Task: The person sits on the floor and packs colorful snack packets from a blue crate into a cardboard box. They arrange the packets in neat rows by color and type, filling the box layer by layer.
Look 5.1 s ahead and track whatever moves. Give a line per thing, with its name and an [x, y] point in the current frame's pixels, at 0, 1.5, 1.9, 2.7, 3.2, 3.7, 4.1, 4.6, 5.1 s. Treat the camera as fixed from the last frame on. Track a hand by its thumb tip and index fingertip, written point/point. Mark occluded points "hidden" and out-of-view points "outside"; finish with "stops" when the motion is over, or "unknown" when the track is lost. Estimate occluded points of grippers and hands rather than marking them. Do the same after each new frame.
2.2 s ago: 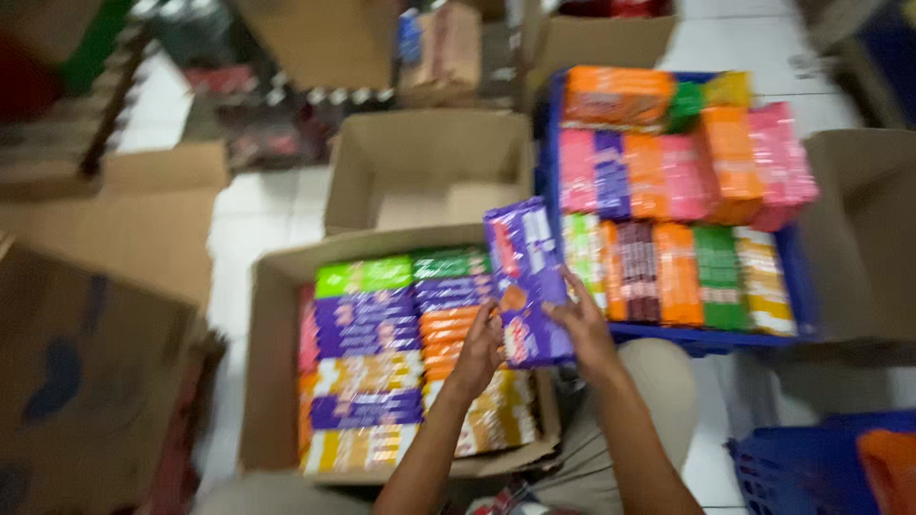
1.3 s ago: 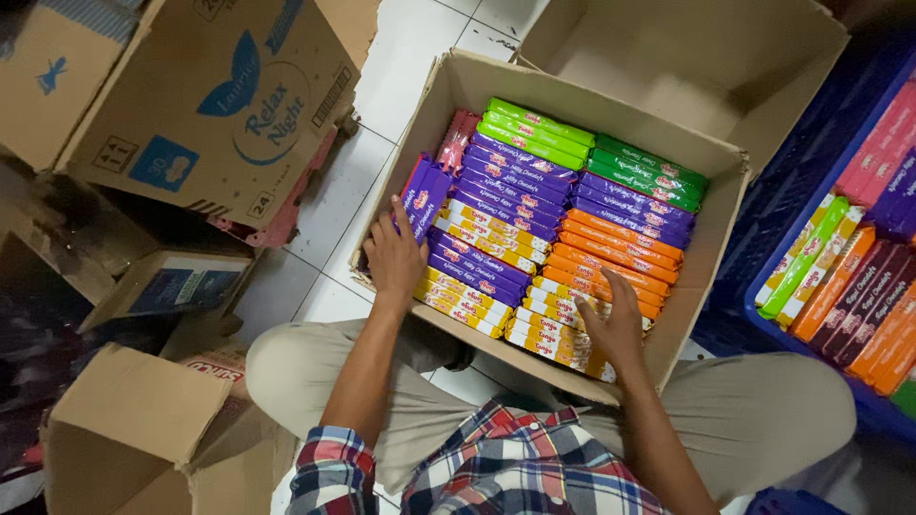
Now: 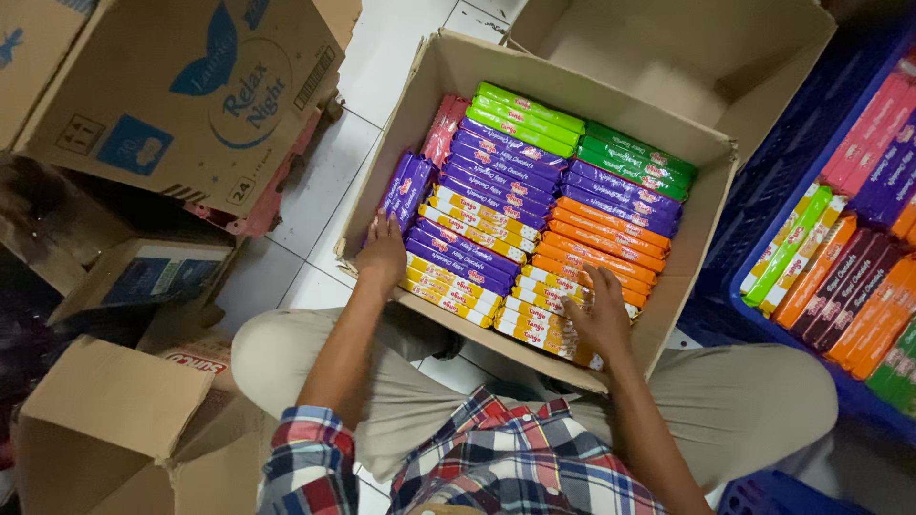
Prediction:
bunch of purple wafer packets: [404, 197] [405, 197] [406, 199] [391, 215] stops
bunch of orange wafer packets: outside outside outside outside outside outside outside [630, 217] [458, 81]
left hand: [392, 248]/[390, 218] [394, 264]/[421, 203] [401, 230]/[423, 200] [473, 205]/[473, 162] [700, 331]/[727, 294] [676, 333]/[696, 303] [684, 331]/[699, 308] [629, 251]/[606, 210] [451, 135]/[423, 88]
right hand: [564, 303]/[584, 267] [567, 296]/[584, 266] [567, 297]/[585, 266] [584, 291]/[603, 258] outside outside outside [688, 271]/[715, 238] [622, 288]/[661, 264]

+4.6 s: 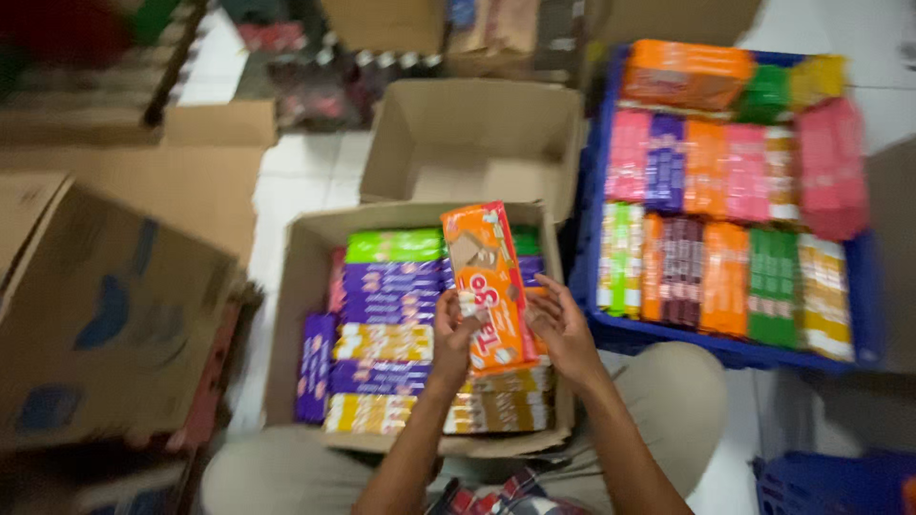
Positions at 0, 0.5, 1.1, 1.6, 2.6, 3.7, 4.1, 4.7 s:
bunch of orange wafer packets: [488, 286] [317, 241] [306, 250] [313, 253] [313, 269] [329, 270] stops
left hand: [488, 315]/[463, 290] [332, 282]/[289, 261] [331, 288]/[297, 261] [331, 291]/[302, 255] [341, 241]/[335, 213] [355, 272]/[334, 251] [384, 283]/[361, 265] [620, 341]/[615, 303]
right hand: [524, 313]/[539, 278] [513, 344]/[532, 311] [514, 343]/[531, 313] [513, 344]/[530, 315] [515, 344]/[533, 316] [517, 346]/[534, 318] [516, 347]/[530, 318] [781, 217]/[829, 189]

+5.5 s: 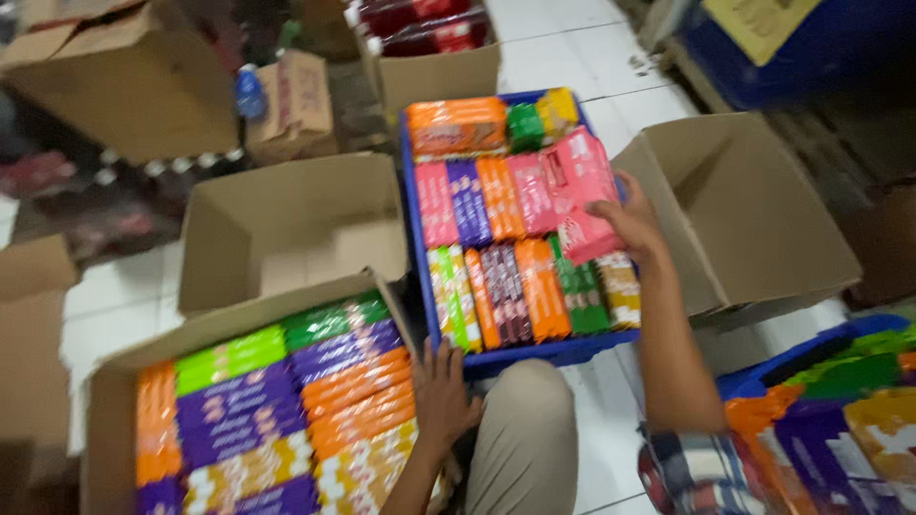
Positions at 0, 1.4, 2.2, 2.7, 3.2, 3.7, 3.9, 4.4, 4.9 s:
bunch of pink wafer packets: [582, 195] outside hidden hidden outside stops
bunch of orange wafer packets: [457, 126] hidden [457, 121] [443, 139] [351, 417] [353, 460] [348, 469] stops
yellow and white wafer packet: [465, 296] [465, 296] [465, 296] [465, 296] [465, 296] [465, 296] [465, 296] [457, 276] [453, 275]
left hand: [479, 397]/[462, 348] outside/[370, 479] [432, 360]/[423, 315] [429, 357]/[433, 325] [410, 425]/[373, 371] [386, 480]/[371, 423] [394, 472]/[377, 421] [396, 494]/[381, 453] [397, 495]/[381, 453]
right hand: [591, 205]/[610, 172] [430, 456]/[430, 410] [468, 143]/[468, 93] [458, 161]/[456, 120] [407, 420]/[364, 357] [454, 395]/[460, 362] [458, 351]/[465, 331] [465, 309]/[461, 290] [469, 307]/[468, 294]

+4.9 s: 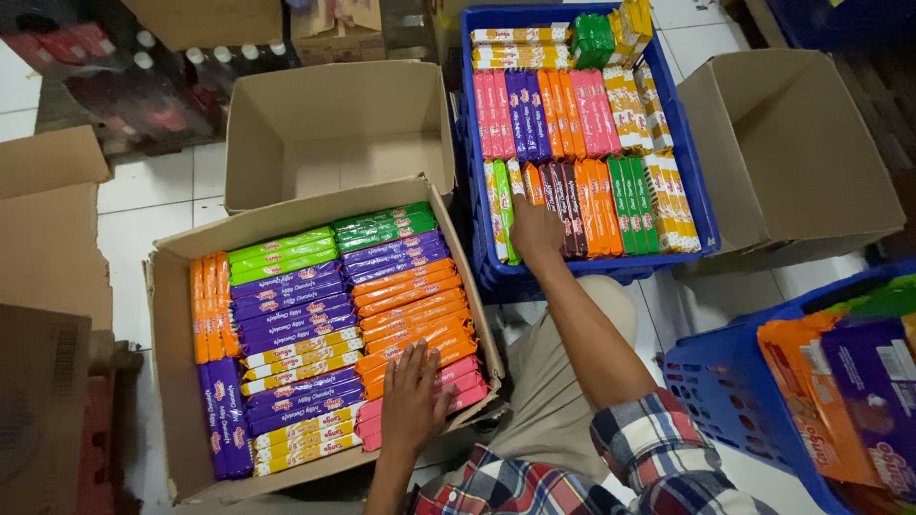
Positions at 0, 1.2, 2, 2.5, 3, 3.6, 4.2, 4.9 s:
yellow and white wafer packet: [517, 185] [412, 317] [424, 321] stops
lime green wafer packet: [505, 209] [505, 209] [510, 197] [474, 208] [382, 301] [410, 310] stops
yellow and white wafer packet: [494, 212] [494, 212] [494, 212] [494, 212] [494, 212] [499, 198] [454, 208] [390, 304]
left hand: [451, 388]/[437, 350] [398, 337]/[400, 318] [456, 380]/[441, 343] [431, 314]/[428, 270] [394, 311]/[393, 284] [418, 336]/[379, 313] [380, 336]/[346, 312] [371, 373]/[351, 366]
right hand: [524, 222]/[523, 209] [505, 255]/[512, 240] [509, 233]/[511, 206] [507, 251]/[504, 210] [495, 246]/[497, 222] [498, 228]/[502, 213] [491, 241]/[482, 212] [429, 297]/[416, 284]

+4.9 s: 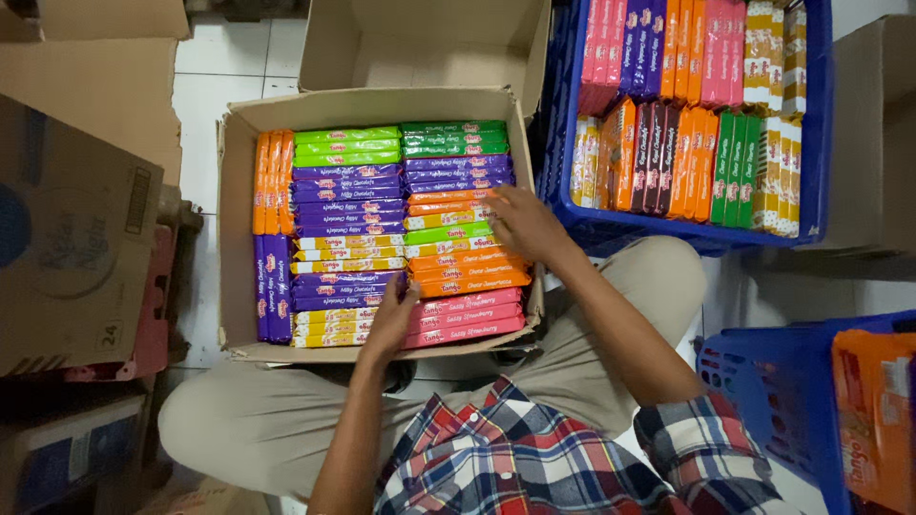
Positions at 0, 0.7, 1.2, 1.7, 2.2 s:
yellow and white wafer packet: [451, 216] [474, 182] [485, 179] [498, 200] [503, 198]
left hand: [422, 277]/[401, 269] [483, 202]/[463, 179] [466, 212]/[471, 171] [505, 228]/[498, 208] [523, 233]/[500, 209]
right hand: [491, 219]/[481, 202] [615, 171]/[614, 158] [609, 174]/[610, 160] [606, 173]/[606, 163] [643, 162]/[645, 156]

